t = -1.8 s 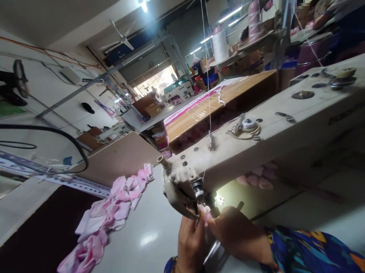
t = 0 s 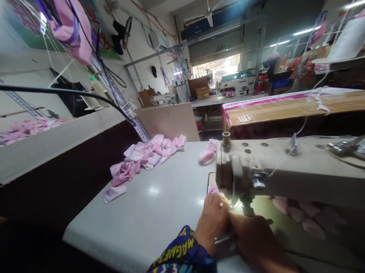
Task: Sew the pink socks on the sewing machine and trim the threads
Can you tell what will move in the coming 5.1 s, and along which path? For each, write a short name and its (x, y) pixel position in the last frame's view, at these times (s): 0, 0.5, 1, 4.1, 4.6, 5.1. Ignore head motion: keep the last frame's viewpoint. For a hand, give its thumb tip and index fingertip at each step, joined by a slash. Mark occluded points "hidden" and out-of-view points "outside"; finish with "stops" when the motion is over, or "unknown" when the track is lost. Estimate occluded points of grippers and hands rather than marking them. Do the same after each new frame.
pink sock: (216, 193) (216, 193) (214, 193) (220, 194) (220, 193) (224, 193)
metal thread snips: (222, 240) (229, 231) hidden hidden hidden hidden
left hand: (229, 209)/(233, 205) (226, 207)/(232, 202) (215, 200)/(219, 203) (219, 196)/(226, 199) (220, 200)/(226, 202) (220, 196)/(229, 200)
right hand: (238, 227)/(231, 229) (239, 220)/(230, 219) (238, 220)/(225, 209) unknown

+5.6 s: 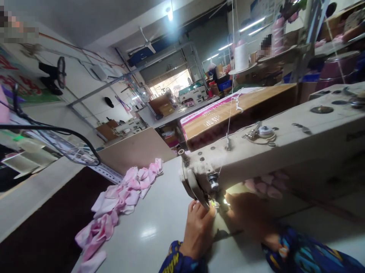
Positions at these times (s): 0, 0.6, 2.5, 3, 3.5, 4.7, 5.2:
left hand: (212, 212)/(221, 211) (212, 213)/(219, 215) (205, 207)/(209, 203) (209, 214)/(215, 210) (213, 213)/(215, 217) (205, 207)/(212, 203) (209, 207)/(211, 207)

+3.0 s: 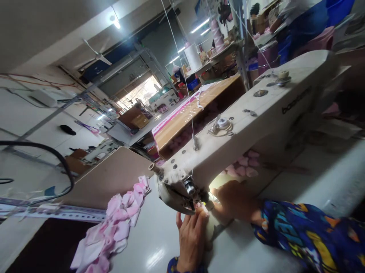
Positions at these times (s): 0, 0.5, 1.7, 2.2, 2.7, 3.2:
pink sock: (200, 208) (198, 211) (200, 205) (200, 205) (200, 209) (192, 216)
left hand: (202, 219)/(208, 212) (205, 216)/(209, 218) (197, 213)/(204, 206) (202, 211)/(205, 209) (205, 215)/(211, 217) (205, 219)/(215, 217)

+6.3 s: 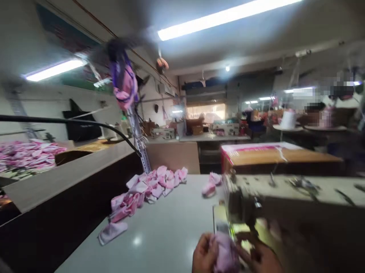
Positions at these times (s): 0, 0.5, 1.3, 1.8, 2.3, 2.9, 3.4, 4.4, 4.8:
pink sock: (224, 251) (240, 270) (240, 270) outside (233, 260) (234, 231) (234, 228) (233, 230) (231, 228)
metal thread snips: hidden (261, 253) (260, 253) outside outside hidden hidden hidden (238, 271)
left hand: (216, 240)/(217, 245) (234, 252)/(233, 257) (232, 251)/(232, 259) (239, 250)/(236, 267) (239, 242)/(241, 244) (240, 244)/(247, 241) (241, 241)/(246, 244) (235, 231)/(240, 242) (233, 232)/(236, 239)
right hand: (229, 237)/(230, 232) (243, 266)/(244, 262) (245, 255)/(244, 263) outside outside/(236, 267) (250, 230)/(258, 241) (247, 233)/(257, 244) (251, 232)/(257, 244) (245, 253)/(232, 244)

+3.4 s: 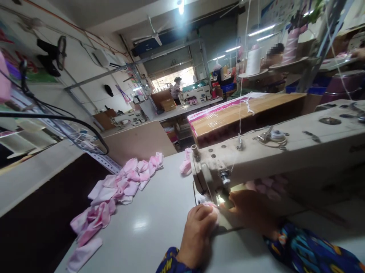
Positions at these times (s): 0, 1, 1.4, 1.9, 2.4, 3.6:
pink sock: (210, 208) (210, 208) (209, 205) (209, 203) stops
metal thread snips: hidden hidden (220, 241) (220, 243) (224, 238) (214, 228)
left hand: (217, 219)/(223, 218) (211, 210)/(218, 216) (210, 210)/(214, 215) (212, 214)/(219, 214) (215, 213)/(221, 213) (208, 209)/(211, 212)
right hand: (225, 201)/(234, 207) (228, 199)/(234, 206) (225, 221)/(213, 217) (227, 221)/(217, 220) (231, 219)/(216, 214) (217, 207)/(211, 204)

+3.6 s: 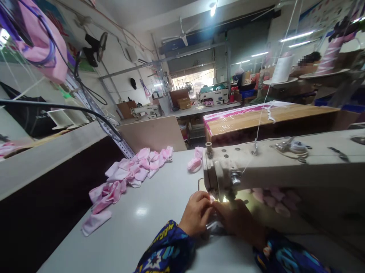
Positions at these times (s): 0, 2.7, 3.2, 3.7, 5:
pink sock: (211, 199) (208, 198) (209, 198) (207, 198) (205, 192)
left hand: (210, 206)/(213, 210) (215, 212)/(223, 213) (214, 212)/(221, 213) (212, 212)/(220, 213) (211, 202)/(217, 210)
right hand: (219, 207)/(213, 203) (230, 215)/(219, 214) (231, 215)/(217, 211) (229, 214)/(216, 210) (248, 221)/(231, 215)

